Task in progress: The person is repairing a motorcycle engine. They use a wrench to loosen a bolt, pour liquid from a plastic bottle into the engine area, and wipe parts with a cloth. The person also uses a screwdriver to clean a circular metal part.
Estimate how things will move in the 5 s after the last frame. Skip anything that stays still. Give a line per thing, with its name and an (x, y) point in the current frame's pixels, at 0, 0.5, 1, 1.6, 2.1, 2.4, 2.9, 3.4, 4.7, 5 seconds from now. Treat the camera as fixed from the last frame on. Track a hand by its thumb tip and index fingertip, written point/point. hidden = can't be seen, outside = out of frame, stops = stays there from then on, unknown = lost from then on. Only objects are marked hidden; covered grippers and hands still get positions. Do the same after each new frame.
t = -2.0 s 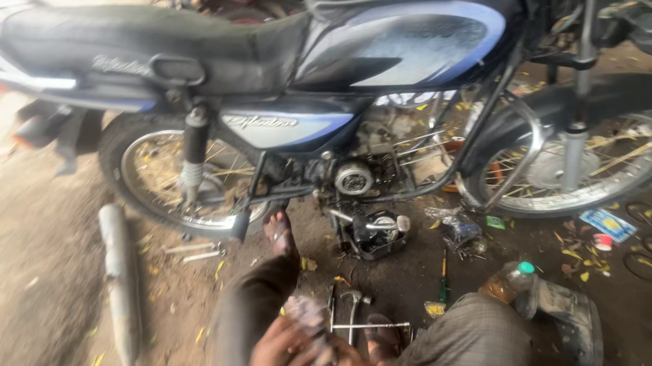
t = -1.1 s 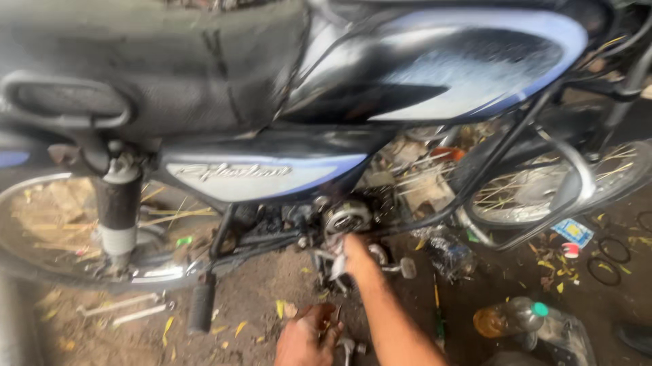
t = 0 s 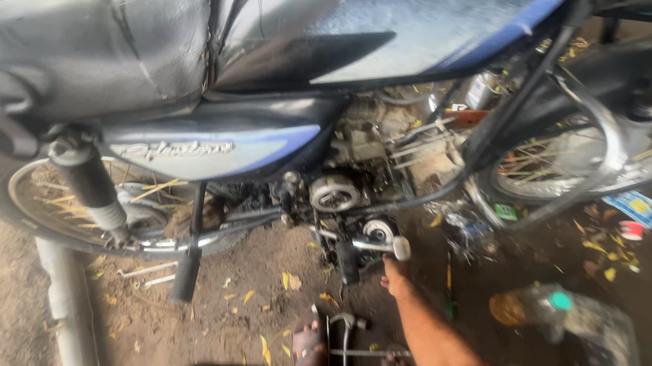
clear plastic bottle with green cap: (527, 305) (527, 305) (527, 305) (525, 314) (474, 298) (494, 280) (457, 247) (445, 246) (445, 242) (457, 238)
oily black engine side cover: (365, 247) (365, 267) (382, 289) (375, 283) stops
round metal clutch drum: (377, 233) (377, 233) (377, 233) (377, 233) (377, 233) (386, 295) (365, 289) (373, 286) (378, 282) (380, 277)
left hand: (333, 332)/(329, 317) (350, 284)/(346, 281) (362, 289)/(356, 290) (371, 287)/(378, 292) (378, 292)/(384, 286) (382, 293)/(384, 274) (379, 281)/(379, 271) (384, 279)/(385, 275) (394, 278)/(379, 282) (382, 286)/(382, 270)
right hand: (383, 256)/(389, 261) (382, 287)/(382, 291) (468, 285)/(471, 284) (530, 336)/(530, 323) (478, 299)/(468, 291) (456, 288)/(465, 277) (420, 272)/(428, 256) (413, 269)/(420, 255) (417, 264)/(423, 250) (421, 259)/(429, 247)

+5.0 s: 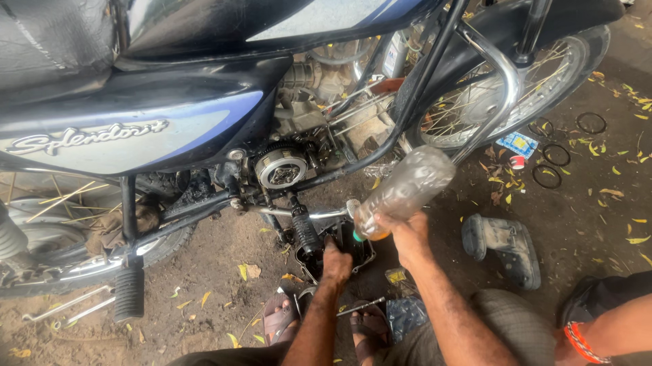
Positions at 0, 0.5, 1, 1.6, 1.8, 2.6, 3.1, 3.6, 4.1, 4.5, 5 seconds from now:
clear plastic bottle with green cap: (404, 193) (398, 199) (405, 198) (406, 196) (412, 194) (393, 209) (398, 219) (421, 207) (404, 200) (405, 196) (399, 199)
round metal clutch drum: (342, 245) (338, 251) (347, 259) (348, 254) (351, 255) (358, 267) (346, 254) (343, 243) (353, 257) (344, 252) (349, 258)
left hand: (343, 257)/(340, 242) (341, 248)/(348, 245) (339, 237)/(356, 246) (346, 240)/(334, 242) (343, 236)/(335, 238) (337, 239)/(343, 236) (347, 239)/(350, 236) (355, 244)/(351, 237) (345, 235)/(350, 240) (346, 243)/(348, 238) (343, 235)/(343, 244)
right hand: (377, 219)/(382, 206) (376, 223)/(380, 210) (381, 216)/(385, 209) (380, 216)/(385, 208) (384, 213)/(390, 203) (378, 219)/(380, 213) (391, 217)/(384, 215) (401, 210)/(406, 207) (381, 218)/(388, 208) stops

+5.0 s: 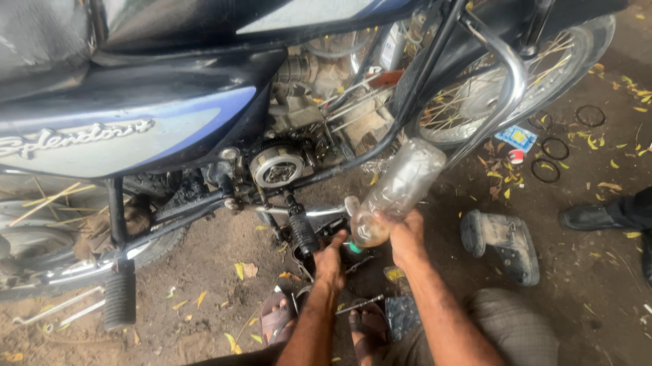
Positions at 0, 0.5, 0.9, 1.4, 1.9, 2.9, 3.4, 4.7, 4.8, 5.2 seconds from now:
clear plastic bottle with green cap: (397, 193) (419, 190) (413, 188) (400, 191) (396, 193) (406, 184) (403, 184) (434, 232) (434, 235) (434, 230)
round metal clutch drum: (346, 253) (349, 250) (346, 246) (354, 259) (351, 255) (337, 236) (339, 237) (342, 239) (338, 247) (340, 251)
left hand: (340, 231)/(340, 240) (335, 233)/(329, 239) (342, 242)/(337, 236) (338, 238)/(345, 234) (345, 251)/(348, 237) (347, 242)/(332, 239) (346, 241)/(332, 245) (344, 242)/(341, 236) (338, 240)/(342, 239) (342, 256)/(345, 241)
right hand: (381, 210)/(383, 203) (391, 205)/(396, 197) (389, 206)/(393, 198) (376, 212)/(381, 204) (373, 214)/(381, 203) (383, 207)/(389, 199) (380, 209)/(385, 198) (440, 230)/(424, 227) (441, 231)/(425, 228) (447, 232)/(432, 234)

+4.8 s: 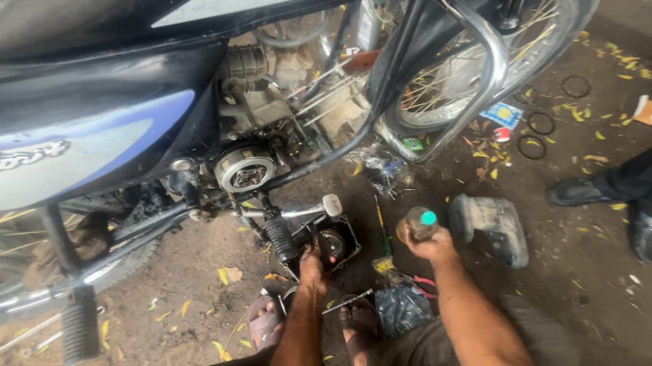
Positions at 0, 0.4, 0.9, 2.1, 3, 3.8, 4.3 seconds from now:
clear plastic bottle with green cap: (418, 226) (417, 220) (435, 232) stops
round metal clutch drum: (321, 247) (322, 251) (345, 248) (190, 318) outside outside outside
dirty brown cloth: (65, 254) (65, 254) (65, 254) (65, 254) hidden (62, 302) (84, 256)
left hand: (320, 240)/(324, 238) (325, 257)/(327, 241) (338, 248)/(331, 237) (193, 357)/(172, 304) outside outside/(18, 341) outside/(24, 336)
right hand: (425, 219)/(409, 216) (431, 218)/(417, 221) (360, 244)/(354, 238) (218, 300)/(169, 292) outside outside (79, 285)/(66, 292)

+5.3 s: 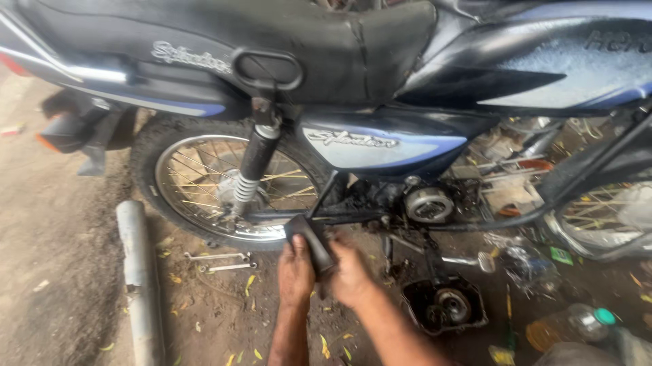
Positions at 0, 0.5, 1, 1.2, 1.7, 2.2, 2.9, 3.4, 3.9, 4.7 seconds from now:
round metal clutch drum: (310, 246) (251, 237) (264, 229) (333, 239) (451, 242) hidden hidden hidden hidden hidden
dirty brown cloth: (331, 262) (305, 219) (303, 230) (290, 231) stops
left hand: (296, 233)/(302, 232) (237, 241)/(251, 238) (251, 231)/(256, 229) (321, 243)/(307, 243) (395, 251)/(396, 254) (395, 221)/(398, 220) (405, 217)/(405, 214) (407, 220)/(408, 215) (406, 222)/(404, 217) (405, 224)/(404, 219)
right hand: (333, 233)/(326, 227) (320, 182)/(316, 177) (302, 219)/(300, 204) (351, 247)/(352, 227) (470, 238)/(470, 235) (437, 220)/(432, 220) (470, 296)/(468, 290) (414, 300)/(413, 295) (441, 296)/(451, 284) (426, 308)/(427, 290)

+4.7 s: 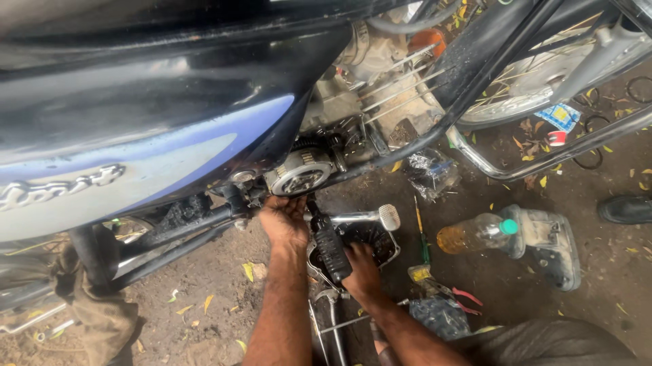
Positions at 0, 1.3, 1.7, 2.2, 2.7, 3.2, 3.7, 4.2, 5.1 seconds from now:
left hand: (285, 198)/(282, 192) (287, 197)/(282, 185) (281, 194)/(280, 186) (287, 196)/(287, 185) (288, 196)/(290, 188) (288, 194)/(290, 186) (289, 193)/(290, 183) stops
right hand: (348, 269)/(344, 250) (348, 245)/(347, 241) (365, 246)/(360, 241) (338, 171)/(337, 165) (328, 171)/(332, 165) (329, 168)/(332, 160) (331, 166)/(326, 162) (337, 163)/(327, 164) (384, 238)/(378, 242)

